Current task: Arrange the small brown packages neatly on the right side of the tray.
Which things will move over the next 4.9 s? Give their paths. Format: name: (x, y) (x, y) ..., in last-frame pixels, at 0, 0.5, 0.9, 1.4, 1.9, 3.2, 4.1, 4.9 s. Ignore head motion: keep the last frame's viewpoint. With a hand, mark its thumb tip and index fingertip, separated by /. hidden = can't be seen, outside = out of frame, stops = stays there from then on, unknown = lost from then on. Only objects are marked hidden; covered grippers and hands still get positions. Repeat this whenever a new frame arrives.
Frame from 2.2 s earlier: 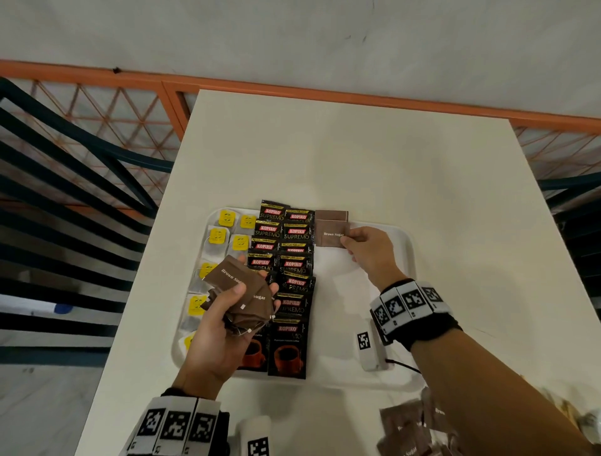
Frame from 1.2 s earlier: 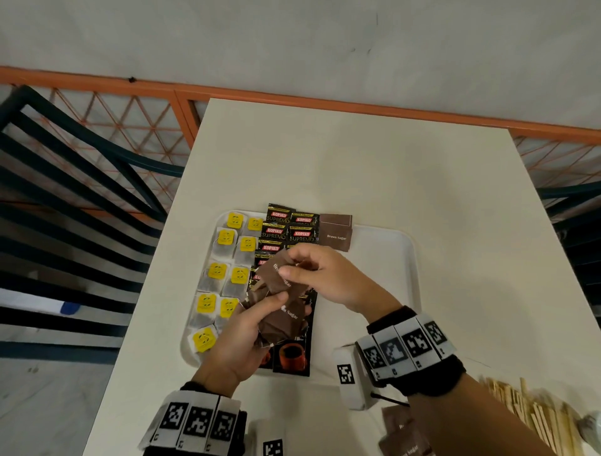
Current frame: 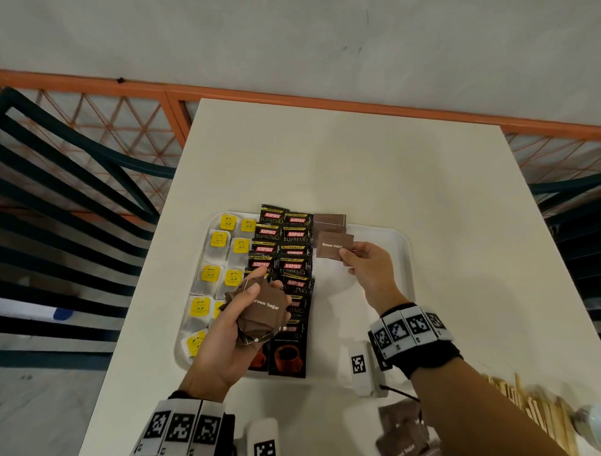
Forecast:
stack of brown sugar packets: (260, 312) (261, 316) (263, 316) (262, 316) (256, 320) (266, 324) (252, 335) (260, 326)
brown sugar packet: (265, 305) (267, 310) (269, 309) (287, 315) (329, 267) (330, 255) (330, 255) hidden
brown sugar packet: hidden hidden hidden hidden (259, 321) (284, 315) (330, 265) (328, 267)
brown sugar packet: hidden hidden hidden hidden hidden hidden (258, 337) (284, 326)
left hand: (262, 287)/(271, 266) (262, 297)/(275, 270) (265, 294)/(277, 269) (268, 313)/(277, 273) (257, 315)/(267, 276) (278, 310)/(278, 285) (252, 326)/(271, 299) (273, 321)/(273, 303)
right hand: (341, 249)/(344, 245) (339, 246)/(348, 240) (339, 245)/(350, 239) (293, 295)/(289, 295) (341, 273)/(341, 266) (293, 292)/(288, 296) (338, 270)/(338, 266) (318, 270)/(318, 279)

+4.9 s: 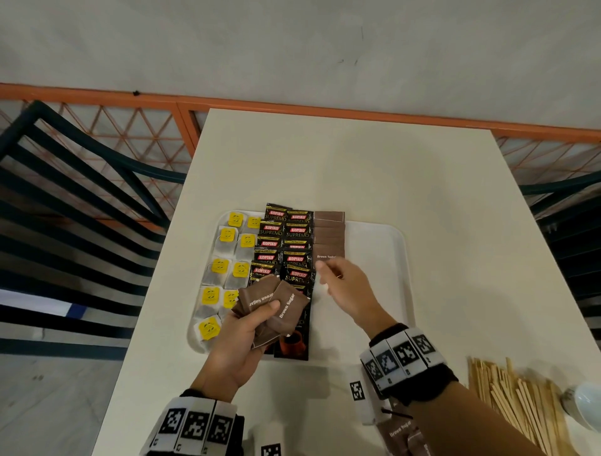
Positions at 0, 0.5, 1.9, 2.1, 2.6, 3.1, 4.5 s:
stack of brown sugar packets: (267, 308) (256, 312) (263, 316) (269, 313) (259, 318) (270, 318) (268, 318)
brown sugar packet: (288, 307) (302, 298) (328, 265) stops
brown sugar packet: hidden hidden (268, 297) (280, 296) (299, 307) (289, 304) (326, 274)
left hand: (278, 304)/(278, 288) (268, 298)/(276, 288) (267, 300)/(275, 286) (277, 300)/(282, 287) (278, 300)/(279, 290) (283, 308)/(281, 289) (276, 310)/(278, 292)
right hand: (319, 260)/(319, 269) (317, 299)/(315, 297) (340, 266)/(348, 265) (325, 263)/(326, 266) (307, 294)/(295, 286) (290, 316)/(294, 310) (330, 272)/(334, 275)

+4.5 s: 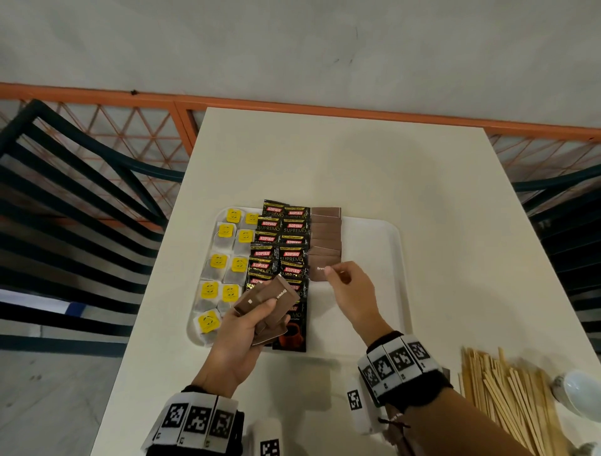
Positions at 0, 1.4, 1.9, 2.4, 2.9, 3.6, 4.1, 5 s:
stack of brown sugar packets: (267, 309) (260, 316) (261, 314) (267, 311) (262, 323) (273, 333) (272, 323) (274, 330)
brown sugar packet: (280, 294) (328, 281) (324, 281) (323, 281) (326, 276) stops
brown sugar packet: hidden hidden hidden (272, 293) (294, 302) (296, 296) (327, 294) (323, 291)
left hand: (274, 302)/(276, 285) (262, 301)/(271, 287) (262, 306)/(274, 289) (275, 301)/(278, 290) (276, 298)/(276, 294) (287, 306)/(289, 303) (274, 315)/(278, 290) (284, 316)/(284, 290)
right hand: (327, 265)/(331, 268) (335, 285)/(328, 279) (333, 281)/(336, 276) (329, 270)/(335, 265) (306, 295)/(300, 295) (299, 302)/(298, 299) (334, 292)/(339, 285) (294, 307)/(293, 307)

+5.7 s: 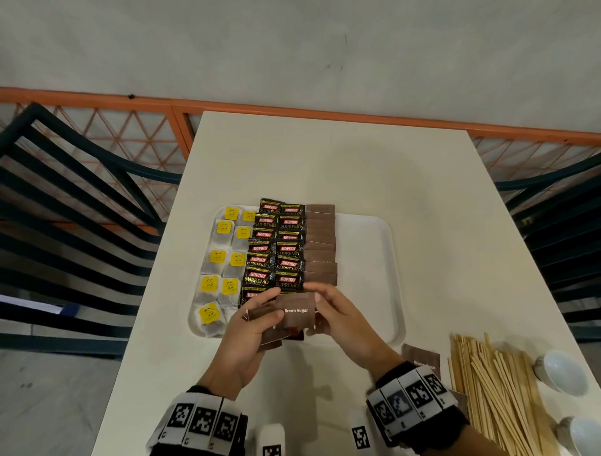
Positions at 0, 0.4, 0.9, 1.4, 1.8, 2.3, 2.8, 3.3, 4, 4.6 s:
stack of brown sugar packets: (271, 327) (255, 342) (247, 340) (245, 342) (243, 349) hidden hidden hidden hidden hidden
brown sugar packet: (296, 310) (284, 319) (322, 293) (319, 292) (318, 293) (318, 293) (318, 293) hidden hidden hidden
brown sugar packet: hidden hidden (253, 330) (254, 328) (259, 323) (268, 330) (322, 309) (318, 302) (322, 293) (322, 293)
brown sugar packet: hidden hidden hidden hidden hidden (238, 359) (245, 365) (260, 350) (301, 331) (318, 310)
left hand: (284, 314)/(283, 288) (263, 321)/(269, 298) (251, 331)/(260, 304) (252, 328)/(259, 304) (254, 326)/(261, 306) (256, 333)/(264, 334) (245, 362)/(265, 327) (259, 350)/(270, 321) (296, 345)/(299, 337) (289, 344)/(296, 347)
right hand: (312, 296)/(299, 288) (295, 322)/(287, 313) (332, 296)/(336, 295) (329, 292)/(338, 287) (265, 326)/(268, 324) (285, 311)/(272, 308) (327, 309)/(333, 304) (323, 298)/(336, 295) (306, 321)/(307, 320) (328, 317)/(323, 313)

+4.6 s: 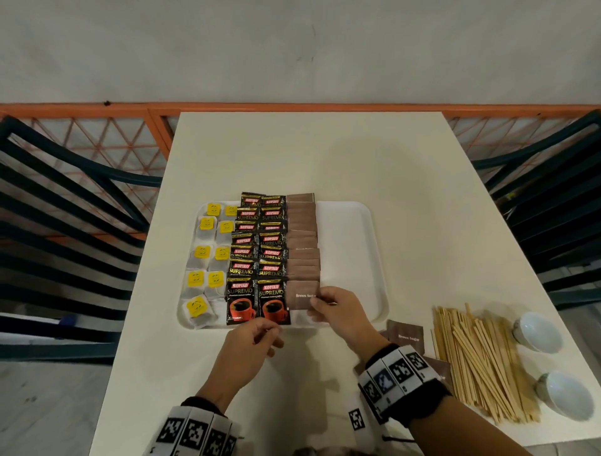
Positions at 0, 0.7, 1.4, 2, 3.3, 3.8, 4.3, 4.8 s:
pile of brown sugar packets: (413, 348) (408, 384) (428, 388) (435, 402) (439, 356) (378, 378) (324, 398) (233, 392)
left hand: (276, 328)/(282, 330) (359, 368)/(359, 351) (393, 382)/(367, 335) (359, 362)/(360, 350) (351, 364)/(353, 342) (344, 348)/(345, 325) (289, 341)/(308, 325) (232, 344)/(238, 321)
right hand: (313, 299)/(308, 296) (388, 333)/(388, 325) (398, 357)/(394, 330) (432, 401)/(415, 360) (404, 342)/(398, 321) (341, 325)/(326, 330) (293, 344)/(281, 333) (254, 343)/(259, 349)

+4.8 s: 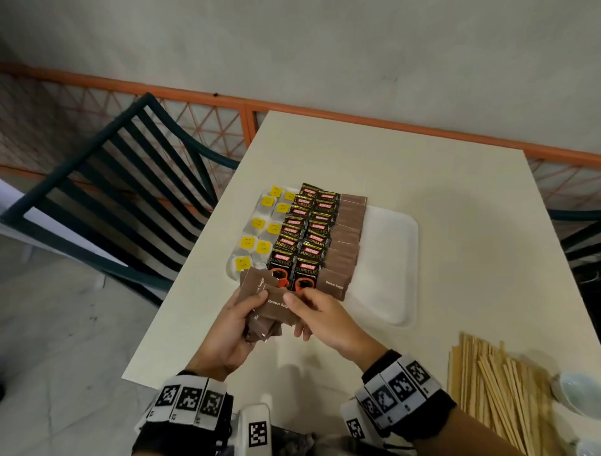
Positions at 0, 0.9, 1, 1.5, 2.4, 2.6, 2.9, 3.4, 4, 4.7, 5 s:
pile of brown sugar packets: (263, 306) (263, 282) (264, 283) (272, 284) (272, 284) (274, 285) stops
brown sugar packet: (279, 305) (334, 287) (334, 288) (329, 287) (334, 278) (334, 278) hidden hidden hidden hidden hidden
brown sugar packet: hidden hidden hidden (271, 268) (333, 295) (332, 294) (327, 291) (329, 297) (329, 297) hidden hidden
brown sugar packet: hidden hidden hidden hidden (275, 265) (278, 266) (286, 268) (307, 274) (335, 275) (335, 265) (335, 265)
brown sugar packet: hidden hidden hidden hidden hidden hidden hidden hidden (282, 293) (295, 283) (296, 284)
left hand: (266, 291)/(275, 278) (269, 283)/(276, 264) (269, 283)/(276, 264) (280, 284)/(284, 268) (275, 284)/(290, 264) (278, 287)/(290, 266) (285, 291)/(293, 270) (290, 287)/(295, 274) (281, 288)/(290, 269) (290, 282)/(293, 269) (288, 284)/(291, 270)
right hand: (284, 295)/(286, 305) (340, 289)/(342, 288) (342, 289)/(345, 288) (330, 273)/(337, 269) (340, 298)/(346, 297) (339, 298)/(348, 295) (329, 276)/(337, 272) (317, 274)/(317, 265) (345, 281)/(348, 279) (307, 277)/(306, 282) (305, 280)/(307, 279)

